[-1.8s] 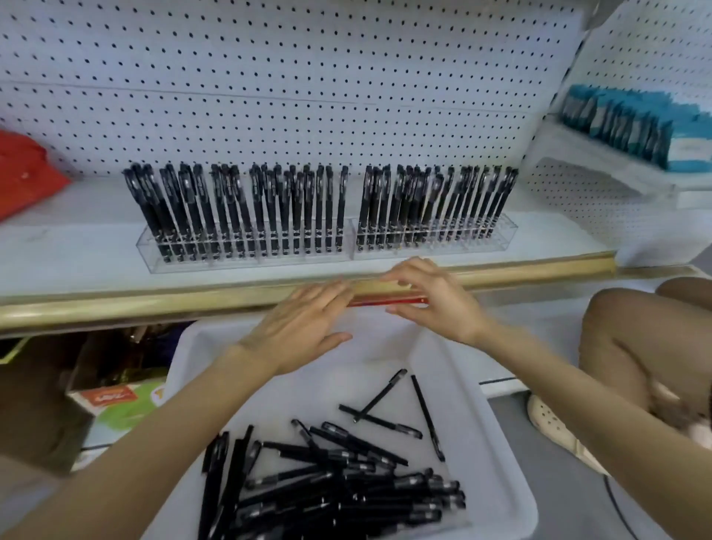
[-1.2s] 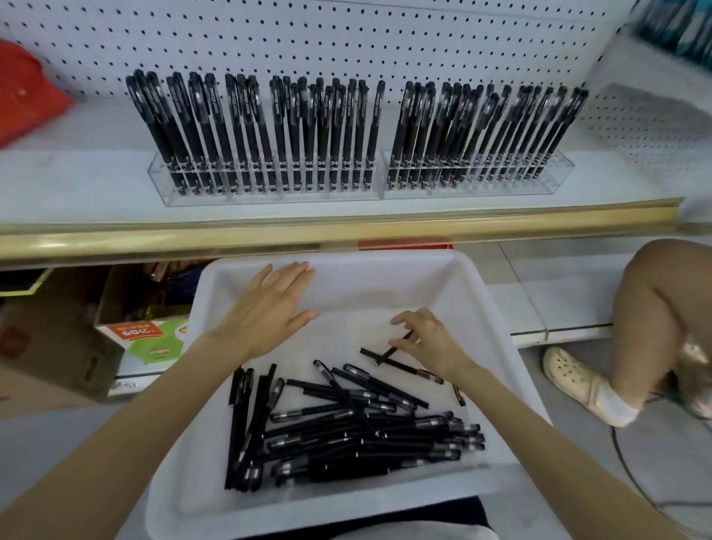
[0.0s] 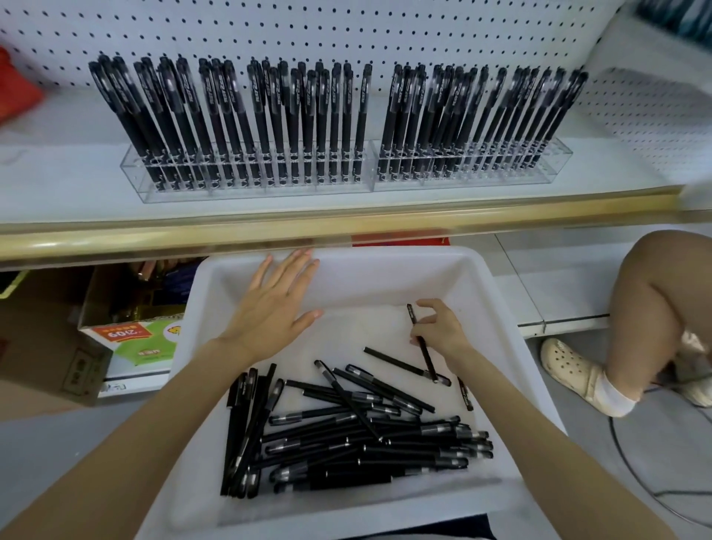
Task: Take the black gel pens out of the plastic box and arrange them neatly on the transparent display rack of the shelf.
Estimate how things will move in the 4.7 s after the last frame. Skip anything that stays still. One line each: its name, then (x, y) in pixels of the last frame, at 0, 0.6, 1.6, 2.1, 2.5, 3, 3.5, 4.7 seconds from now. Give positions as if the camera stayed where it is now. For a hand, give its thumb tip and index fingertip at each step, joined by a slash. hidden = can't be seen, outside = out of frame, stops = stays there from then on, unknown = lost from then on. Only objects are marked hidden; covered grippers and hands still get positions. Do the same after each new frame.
black gel pen: (423, 343) (440, 329) (533, 72) (487, 113) (482, 116) hidden hidden hidden
black gel pen: (407, 366) (407, 366) hidden hidden hidden hidden hidden (451, 316)
left hand: (320, 308)/(309, 263) (331, 315)/(323, 255) (422, 187)/(419, 131) (419, 191)/(414, 135) (416, 187)/(414, 131) (415, 205)/(418, 148) (377, 285)/(369, 235) (387, 267)/(383, 237)
right hand: (417, 332)/(417, 305) (427, 293)/(427, 302) (550, 37)/(581, 6) (485, 94)/(499, 73) (478, 109)/(488, 57) (493, 122)/(503, 74) (389, 439)/(391, 376) (429, 321)/(419, 321)

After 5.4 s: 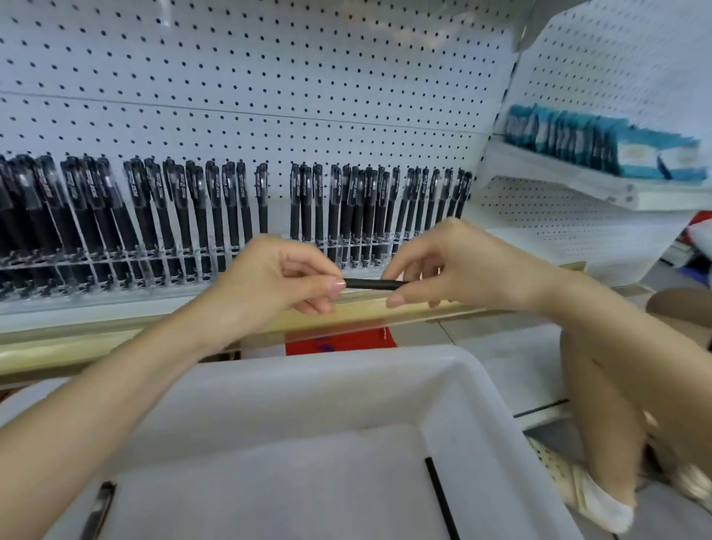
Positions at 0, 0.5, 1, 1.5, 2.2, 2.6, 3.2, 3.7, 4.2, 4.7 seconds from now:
black gel pen: (380, 285) (423, 201) (410, 195) (394, 204) hidden hidden hidden hidden hidden hidden
black gel pen: outside outside outside outside outside outside outside (424, 254) (434, 184) (414, 208)
left hand: (342, 285)/(347, 283) (365, 243)/(373, 243) (366, 263)/(357, 230) (367, 265)/(359, 231) (257, 427)/(258, 349) (250, 434)/(235, 358) (245, 428)/(239, 357) (360, 271)/(355, 213) (389, 269)/(376, 227) (395, 266)/(378, 227)
right hand: (384, 302)/(384, 289) (445, 162)/(460, 143) (416, 168)/(433, 158) (396, 193)/(402, 172) outside/(330, 533) outside outside (426, 227)/(430, 186) (442, 167)/(441, 147) (409, 196)/(403, 166)

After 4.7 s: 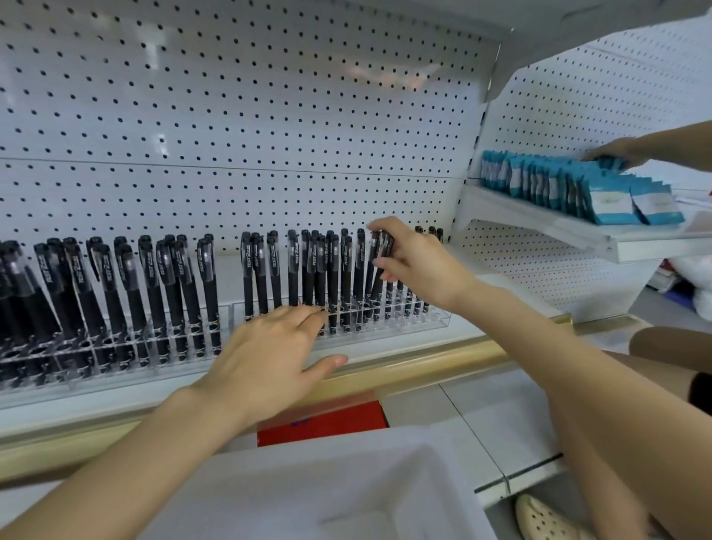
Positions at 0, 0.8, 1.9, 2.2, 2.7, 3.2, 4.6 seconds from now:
black gel pen: hidden hidden outside outside outside (356, 365) (386, 269)
left hand: (354, 351)/(340, 297) (349, 357)/(333, 295) outside/(182, 447) outside/(182, 444) (276, 477)/(273, 486) (324, 406)/(322, 415) (326, 361)/(316, 305)
right hand: (375, 259)/(368, 226) (375, 252)/(373, 210) outside outside (282, 511)/(285, 507) (395, 323)/(391, 323) (387, 258)/(392, 231)

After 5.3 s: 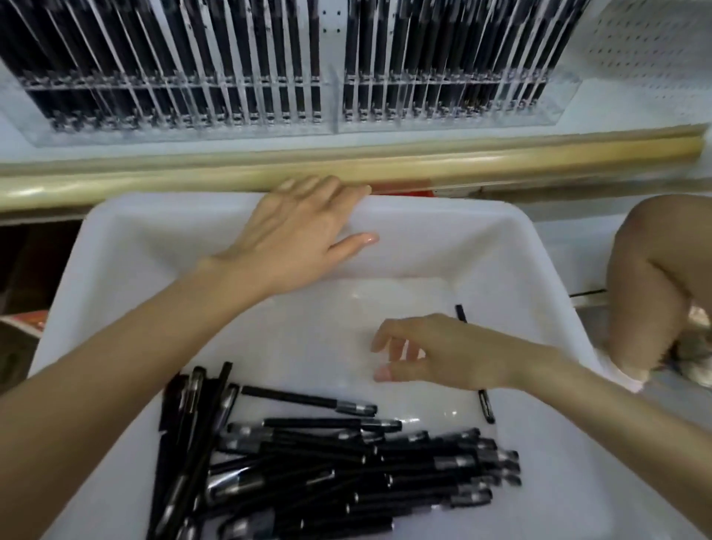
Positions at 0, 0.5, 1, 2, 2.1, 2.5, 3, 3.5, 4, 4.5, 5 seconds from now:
black gel pen: (309, 400) (309, 400) (302, 414) (600, 12) (589, 5) outside (537, 19) hidden hidden hidden hidden
bunch of black gel pens: hidden hidden hidden hidden hidden hidden hidden hidden (351, 450) (340, 462) (346, 465)
left hand: (370, 233)/(353, 191) (373, 233)/(354, 188) (372, 220)/(363, 189) (484, 109)/(479, 49) (490, 100)/(471, 50) (469, 112)/(446, 78) (453, 136)/(427, 109) (436, 186)/(419, 136) (286, 530)/(282, 449) (279, 495)/(265, 462) (268, 493)/(265, 447)
right hand: (371, 373)/(369, 350) (299, 477)/(316, 429) (313, 418)/(345, 427) outside outside outside (537, 11)/outside (470, 171)/(462, 155) (368, 467)/(382, 408) (351, 523)/(359, 461) (349, 522)/(361, 475)

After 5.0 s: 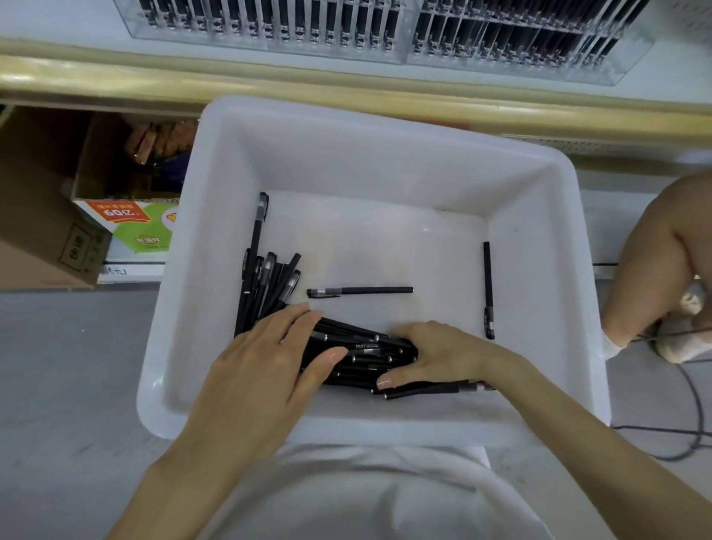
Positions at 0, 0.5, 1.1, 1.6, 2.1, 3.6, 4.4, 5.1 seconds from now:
bunch of black gel pens: (373, 350) (433, 261) (402, 229) (396, 223) (398, 205) (392, 229) (383, 197) (493, 106)
black gel pen: hidden hidden hidden hidden hidden hidden (404, 181) (529, 79)
left hand: (335, 338)/(320, 321) (330, 290)/(327, 243) (374, 218)/(406, 272) (381, 181)/(392, 247) (382, 199)/(386, 247) (420, 240)/(415, 252) (410, 164)/(426, 172) (550, 57)/(545, 79)
right hand: (374, 384)/(382, 359) (401, 215)/(417, 260) (426, 142)/(405, 193) (401, 155)/(353, 194) (392, 153)/(353, 172) (415, 127)/(393, 120) (448, 184)/(439, 218) (547, 129)/(533, 150)

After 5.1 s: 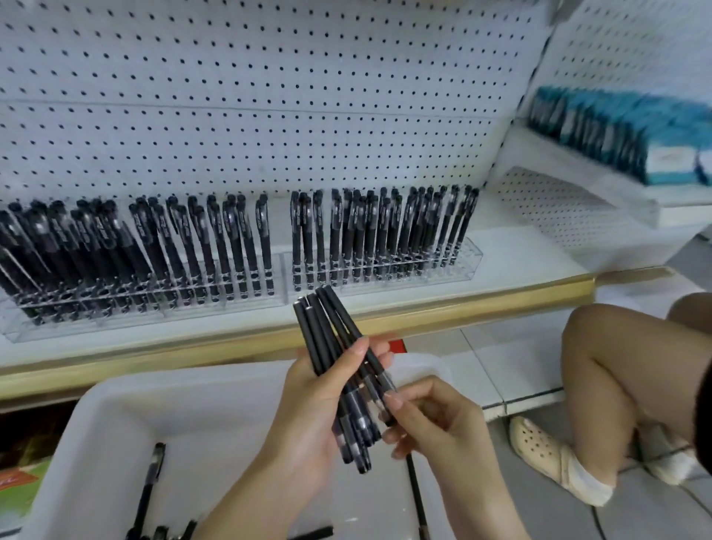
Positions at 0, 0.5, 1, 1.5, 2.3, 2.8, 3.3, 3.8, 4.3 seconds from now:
bunch of black gel pens: (340, 376) (363, 352) (357, 390) (306, 363) (305, 377) (316, 336) (333, 311) (338, 308) (356, 323)
black gel pen: (364, 352) (390, 314) (377, 329) (422, 319) (365, 343) (478, 252) (469, 208) (450, 225) (443, 231)
left hand: (371, 341)/(381, 342) (391, 316)/(397, 323) (384, 356)/(388, 357) (334, 334)/(339, 332) (330, 339)/(340, 335) (346, 301)/(353, 298) (369, 282)/(374, 280) (370, 281)/(380, 274) (392, 295)/(397, 290)
right hand: (386, 401)/(387, 410) (420, 349)/(423, 354) (413, 361)/(402, 372) (451, 360)/(440, 371) (407, 384)/(393, 393) (523, 247)/(525, 245) (489, 184)/(502, 172) (462, 200)/(462, 195) (457, 207)/(457, 203)

